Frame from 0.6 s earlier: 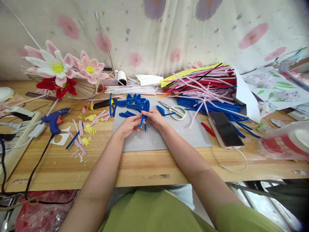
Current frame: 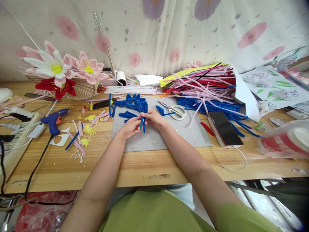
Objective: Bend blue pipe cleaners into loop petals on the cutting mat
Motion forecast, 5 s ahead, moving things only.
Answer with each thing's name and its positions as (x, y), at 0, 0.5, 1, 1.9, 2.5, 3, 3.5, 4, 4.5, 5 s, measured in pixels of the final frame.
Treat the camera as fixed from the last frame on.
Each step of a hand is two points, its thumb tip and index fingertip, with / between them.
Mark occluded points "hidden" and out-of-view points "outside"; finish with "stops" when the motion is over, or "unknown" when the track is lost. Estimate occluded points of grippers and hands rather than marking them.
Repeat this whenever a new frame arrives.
blue pipe cleaner loop petal: (144, 112) (144, 112) (136, 111) (140, 109) (141, 110) (137, 114) (134, 109) (138, 109) (130, 110) (134, 111)
left hand: (146, 120)/(146, 120) (145, 118)/(145, 121) (140, 112)/(140, 115) (143, 114)/(144, 118) (145, 114)/(147, 118) (140, 117)/(140, 120) (139, 112)/(139, 116) (143, 114)/(142, 115) (136, 109)/(135, 115) (140, 112)/(140, 118)
right hand: (139, 114)/(141, 118) (140, 114)/(140, 117) (137, 114)/(138, 113) (141, 109)/(146, 106) (143, 107)/(145, 108) (135, 112)/(135, 111) (138, 111)/(142, 115) (140, 112)/(143, 116) (138, 114)/(140, 118) (139, 111)/(143, 114)

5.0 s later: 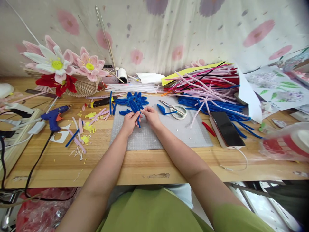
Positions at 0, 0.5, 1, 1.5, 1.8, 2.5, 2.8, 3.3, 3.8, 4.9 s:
blue pipe cleaner loop petal: (135, 109) (139, 110) (140, 108) (133, 109) (133, 111) (134, 110) (129, 109) (129, 110) (132, 108) (142, 109)
left hand: (141, 110)/(141, 116) (144, 113)/(143, 120) (141, 112)/(139, 110) (138, 111)/(136, 109) (140, 111)/(137, 113) (142, 114)/(140, 115) (135, 108)/(133, 112) (138, 109)/(136, 113) (140, 110)/(139, 112) (144, 116)/(142, 118)
right hand: (139, 109)/(143, 112) (143, 114)/(142, 110) (141, 111)/(141, 113) (139, 110)/(140, 112) (139, 110)/(142, 112) (138, 115)/(138, 115) (138, 110)/(138, 114) (137, 113)/(139, 117) (138, 111)/(140, 116) (139, 113)/(146, 114)

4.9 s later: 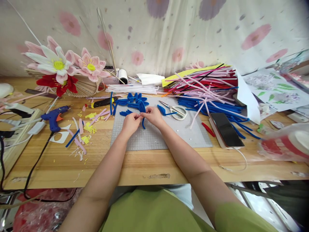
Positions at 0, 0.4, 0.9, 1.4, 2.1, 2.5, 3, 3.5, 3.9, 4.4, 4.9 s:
right hand: (140, 114)/(147, 115) (145, 107)/(143, 114) (142, 113)/(143, 116) (141, 113)/(146, 114) (141, 114)/(146, 114) (144, 111)/(145, 114) (142, 114)/(148, 115) (141, 113)/(145, 115) (142, 109)/(149, 113) (143, 109)/(146, 114) (139, 111)/(147, 112)

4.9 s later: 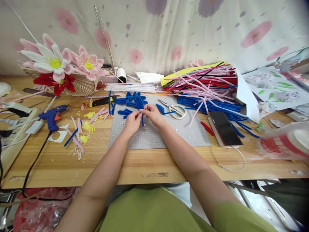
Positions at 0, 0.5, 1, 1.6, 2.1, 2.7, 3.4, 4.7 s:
blue pipe cleaner loop petal: (140, 106) (140, 107) (139, 109) (128, 111) (123, 110) (118, 112) stops
white-handled scissors: (174, 110) (174, 110) (174, 110) (174, 110) (173, 110) (174, 110) (146, 117) (147, 118)
left hand: (145, 113)/(144, 116) (146, 114)/(143, 118) (141, 113)/(140, 118) (136, 110)/(136, 112) (131, 109)/(130, 110) (124, 107)/(124, 109) (125, 106)/(124, 108) (128, 108)/(126, 110)
right hand: (138, 110)/(145, 111) (140, 111)/(146, 113) (138, 115)/(143, 113) (176, 103)/(174, 100) (176, 111)/(178, 109) (169, 112)/(175, 107) (143, 122)/(149, 117) (145, 122)/(151, 119)

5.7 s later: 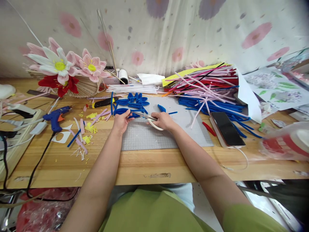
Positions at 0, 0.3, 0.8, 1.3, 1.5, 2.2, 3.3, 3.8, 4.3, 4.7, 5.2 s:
blue pipe cleaner loop petal: (122, 111) (121, 111) (127, 105) (142, 113) (146, 118) (144, 121) (151, 112) (151, 112) (148, 114) stops
white-handled scissors: (149, 119) (148, 118) (176, 100) (174, 106) (176, 108) stops
left hand: (131, 110)/(129, 111) (130, 108)/(128, 110) (132, 108)/(131, 110) (145, 120)/(143, 118) (145, 124)/(144, 122) (149, 121)/(146, 122) (151, 117)/(151, 120) (149, 114)/(150, 120) (148, 113)/(148, 119) (148, 115)/(148, 118) (148, 116)/(150, 119)
right hand: (147, 121)/(153, 122) (147, 122)/(152, 121) (176, 107)/(178, 105) (173, 106)/(175, 103) (154, 108)/(154, 114) (147, 116)/(151, 120) (146, 110)/(144, 114) (147, 109)/(146, 114) (143, 110)/(148, 119) (145, 107)/(150, 116) (144, 111)/(149, 116)

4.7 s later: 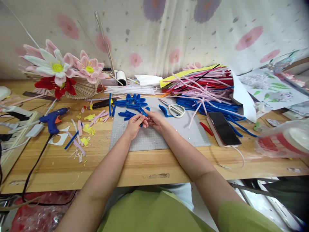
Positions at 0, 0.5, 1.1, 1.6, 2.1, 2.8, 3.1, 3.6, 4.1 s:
blue pipe cleaner loop petal: (145, 113) (146, 114) (148, 114) (144, 117) (142, 113) (137, 117) (137, 119) (139, 119) (140, 121)
finished blue pipe cleaner petals: (127, 115) (127, 115) (127, 115) (127, 115) (126, 113) (130, 113) (132, 115) (133, 110) (136, 114)
left hand: (146, 116)/(147, 119) (147, 117)/(149, 120) (144, 116)/(146, 119) (139, 116)/(137, 122) (134, 112)/(123, 111) (136, 111)/(129, 106) (138, 113)/(132, 107) (137, 113)/(131, 106) (141, 117)/(134, 109)
right hand: (143, 108)/(148, 117) (142, 112)/(147, 117) (143, 111)/(148, 116) (147, 110)/(151, 116) (148, 109)/(153, 116) (138, 120)/(142, 124) (138, 122)/(141, 126) (140, 118)/(142, 124) (141, 120)/(145, 123)

